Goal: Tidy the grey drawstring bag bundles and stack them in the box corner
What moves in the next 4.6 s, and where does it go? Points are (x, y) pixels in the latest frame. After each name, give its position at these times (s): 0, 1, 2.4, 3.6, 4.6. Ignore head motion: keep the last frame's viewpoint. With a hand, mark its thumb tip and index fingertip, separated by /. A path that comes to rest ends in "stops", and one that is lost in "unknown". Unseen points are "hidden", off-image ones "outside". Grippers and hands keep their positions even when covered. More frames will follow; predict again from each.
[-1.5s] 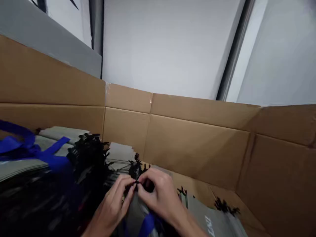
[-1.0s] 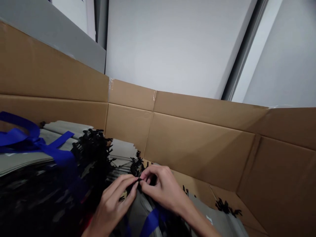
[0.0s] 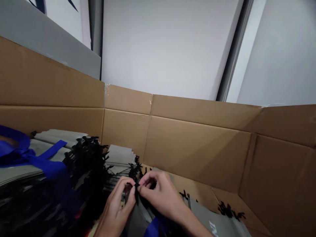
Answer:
grey drawstring bag bundle tied with blue ribbon: (147, 221) (151, 230) outside (150, 219) (152, 224)
right hand: (141, 192)/(138, 188) (142, 193)/(140, 190) (145, 195)/(142, 194) (139, 189)/(139, 189) (139, 190)/(137, 191)

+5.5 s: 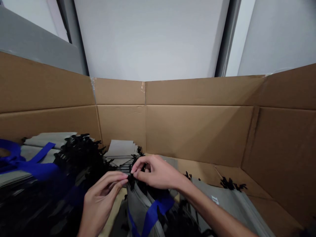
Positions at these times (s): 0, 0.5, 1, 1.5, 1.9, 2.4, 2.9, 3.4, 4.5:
grey drawstring bag bundle tied with blue ribbon: (151, 211) (150, 212) (152, 213) (153, 213) (154, 218) (159, 231) (157, 231) (156, 225) (154, 217)
left hand: (127, 179)/(126, 181) (127, 171)/(125, 173) (130, 168)/(128, 170) (126, 166)/(126, 163) (126, 171)/(127, 173) (126, 169)/(129, 163) (133, 175)/(134, 175) (130, 174)/(129, 166) (133, 173)/(133, 163)
right hand: (136, 178)/(130, 177) (131, 179)/(128, 178) (134, 178)/(131, 179) (133, 175)/(133, 177) (135, 176)/(133, 178) (138, 176)/(135, 178) (137, 179)/(135, 182) (137, 177)/(136, 180) (137, 175)/(137, 179)

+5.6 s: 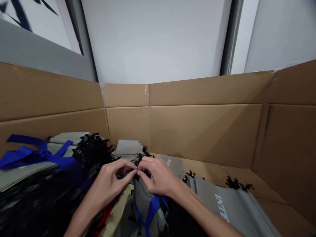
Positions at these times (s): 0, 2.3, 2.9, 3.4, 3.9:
grey drawstring bag bundle tied with blue ribbon: (154, 209) hidden hidden (167, 213) (168, 215)

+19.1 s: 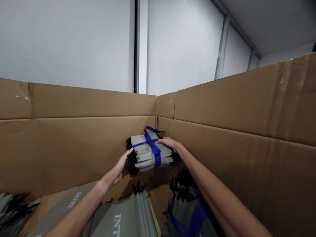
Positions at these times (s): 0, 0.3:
grey drawstring bag bundle tied with blue ribbon: (150, 153) (150, 172)
left hand: (134, 149)/(138, 155) (130, 156)/(132, 161)

